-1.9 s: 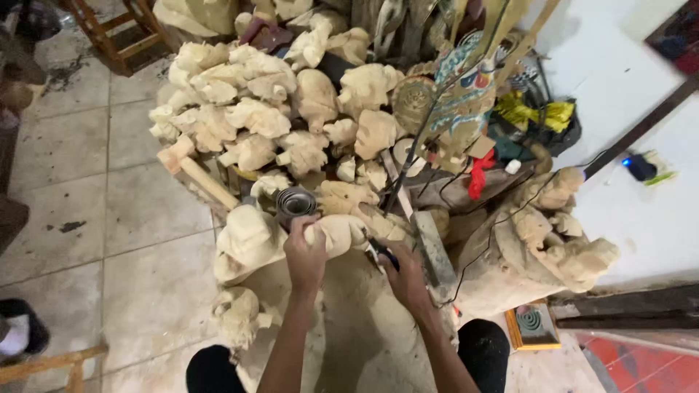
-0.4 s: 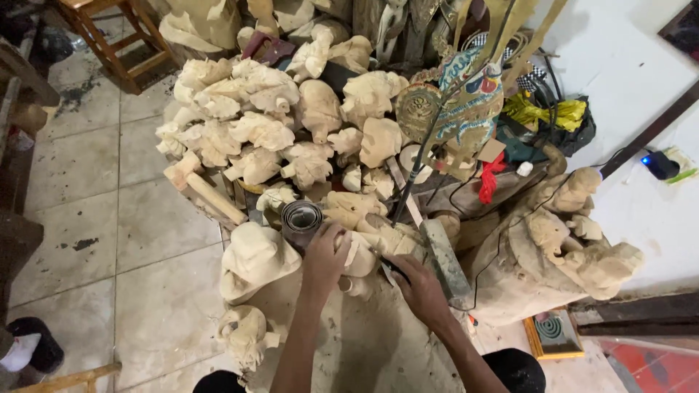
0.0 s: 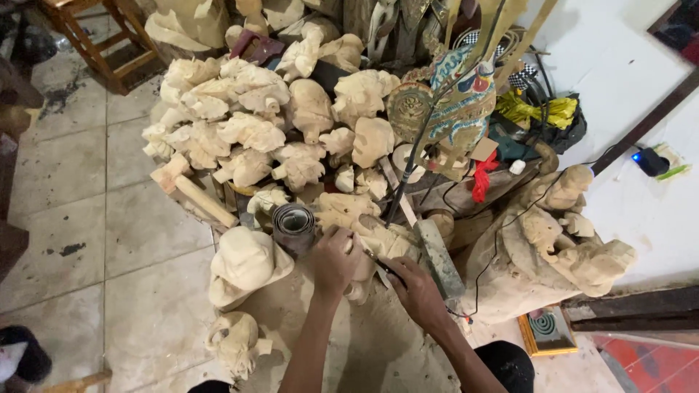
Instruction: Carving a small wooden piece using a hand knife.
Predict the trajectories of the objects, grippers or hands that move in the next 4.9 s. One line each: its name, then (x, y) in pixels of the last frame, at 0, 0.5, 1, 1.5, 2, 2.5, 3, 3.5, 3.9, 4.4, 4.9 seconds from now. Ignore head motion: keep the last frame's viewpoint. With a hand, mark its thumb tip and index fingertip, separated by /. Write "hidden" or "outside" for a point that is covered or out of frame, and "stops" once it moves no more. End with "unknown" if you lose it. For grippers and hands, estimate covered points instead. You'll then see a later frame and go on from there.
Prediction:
left hand: (353, 236)/(354, 237) (346, 233)/(345, 235) (343, 232)/(341, 237) (344, 230)/(342, 235) (345, 231)/(343, 235) (345, 231)/(343, 234) (345, 232)/(343, 234) (344, 230)/(343, 233) (344, 230)/(343, 233) (337, 228)/(338, 232) (338, 230)/(338, 234)
right hand: (390, 276)/(382, 257) (389, 282)/(380, 261) (382, 283)/(373, 264) (384, 280)/(373, 261) (385, 276)/(373, 261) (382, 272)/(373, 260) (383, 266)/(373, 254) (382, 269)/(370, 256) (382, 277)/(369, 266) (379, 280)/(368, 270) (380, 272)/(369, 258)

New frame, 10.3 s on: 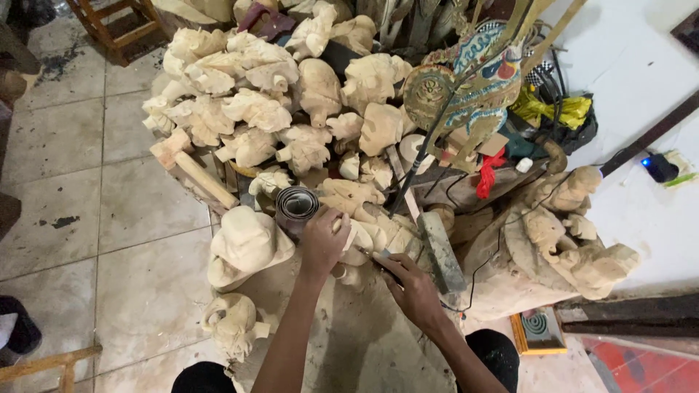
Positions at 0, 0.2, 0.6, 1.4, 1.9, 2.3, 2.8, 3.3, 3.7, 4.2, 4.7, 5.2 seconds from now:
black-handled carving knife: (384, 266) (384, 268) (386, 266) (385, 269) (387, 266) (388, 267) (390, 262) (390, 253) (391, 250) (390, 254) (387, 269) (388, 272)
left hand: (344, 216)/(342, 222) (344, 216)/(344, 219) (349, 216)/(349, 214) (349, 212)/(347, 216) (347, 213)/(347, 216) (347, 214)/(346, 217) (349, 217)/(346, 221) (351, 218)/(349, 221) (352, 217)/(349, 220) (348, 215)/(348, 217) (348, 214)/(347, 218) (357, 236)/(350, 223)
right hand: (384, 273)/(375, 256) (383, 277)/(376, 256) (386, 279)/(377, 257) (384, 277)/(372, 258) (386, 271)/(376, 252) (387, 270)/(378, 253) (387, 265)/(378, 247) (390, 257)/(380, 241) (391, 254)/(382, 240) (389, 260)/(381, 246) (384, 272)/(373, 256) (386, 278)/(379, 261)

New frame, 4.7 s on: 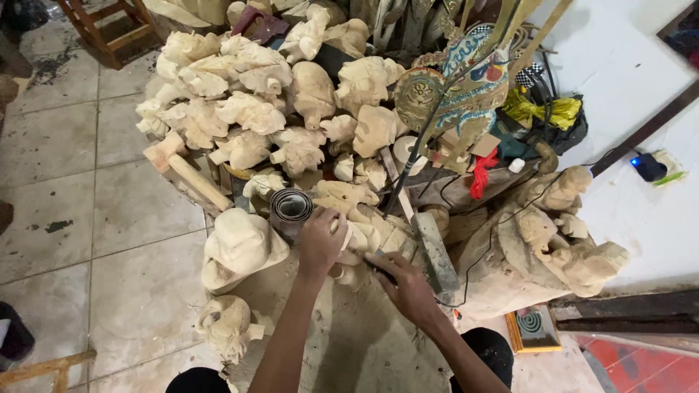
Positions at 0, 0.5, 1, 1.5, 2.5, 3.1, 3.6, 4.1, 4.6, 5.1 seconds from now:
left hand: (340, 215)/(340, 219) (349, 236)/(342, 223) (345, 259)/(333, 221) (355, 280)/(331, 246) (350, 267)/(334, 240) (354, 284)/(342, 232) (368, 283)/(345, 231) (373, 282)/(348, 233) (367, 291)/(350, 236) (367, 281)/(343, 234)
right hand: (377, 272)/(366, 256) (379, 278)/(372, 260) (375, 283)/(368, 268) (371, 284)/(364, 268) (389, 272)/(384, 253) (377, 271)/(369, 253) (384, 267)/(377, 248) (379, 270)/(371, 252) stops

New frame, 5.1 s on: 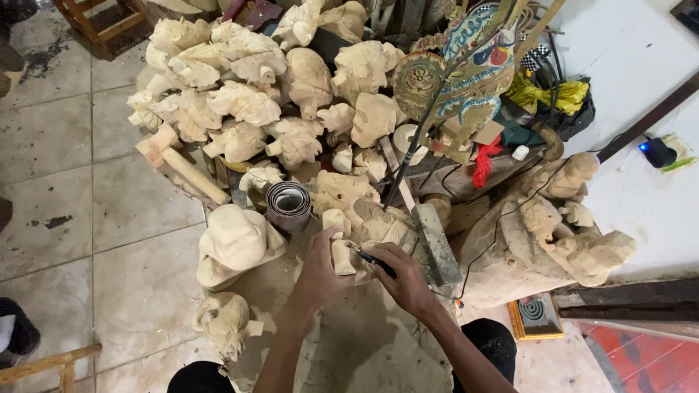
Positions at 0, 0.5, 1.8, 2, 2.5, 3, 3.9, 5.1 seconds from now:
black-handled carving knife: (374, 260) (374, 262) (374, 256) (375, 254) (375, 253) (384, 249) (384, 256) (394, 266)
right hand: (373, 264)/(365, 246) (369, 265)/(364, 250) (379, 265)/(368, 255) (380, 263)/(371, 254) (383, 262)/(371, 252) (391, 255)/(379, 245) (391, 261)/(376, 250) (392, 273)/(381, 265)

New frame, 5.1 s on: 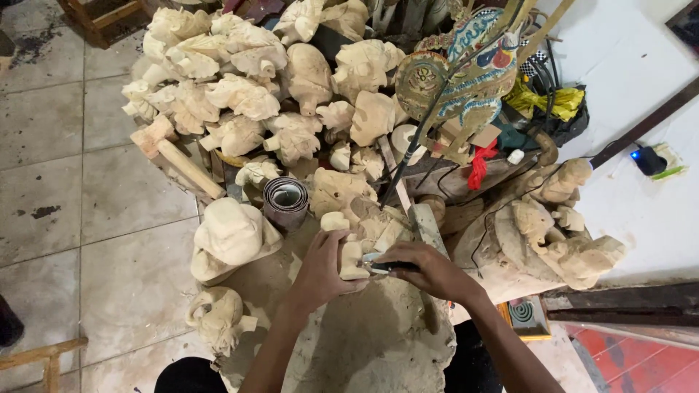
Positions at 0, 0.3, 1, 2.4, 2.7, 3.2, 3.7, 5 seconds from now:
black-handled carving knife: (390, 265) (389, 265) (385, 258) (380, 272) (379, 267) (380, 270) (376, 266) (380, 247)
left hand: (366, 283)/(348, 233) (364, 285)/(351, 234) (365, 286)/(348, 233) (357, 287)/(344, 235) (357, 287)/(344, 237) (356, 287)/(345, 237) (352, 290)/(342, 237) (364, 274)/(345, 227)
right hand: (388, 272)/(376, 264) (386, 273)/(376, 265) (386, 264)/(376, 253) (377, 275)/(365, 261) (376, 271)/(366, 258) (375, 273)/(363, 260) (372, 271)/(362, 255) (382, 248)/(372, 237)

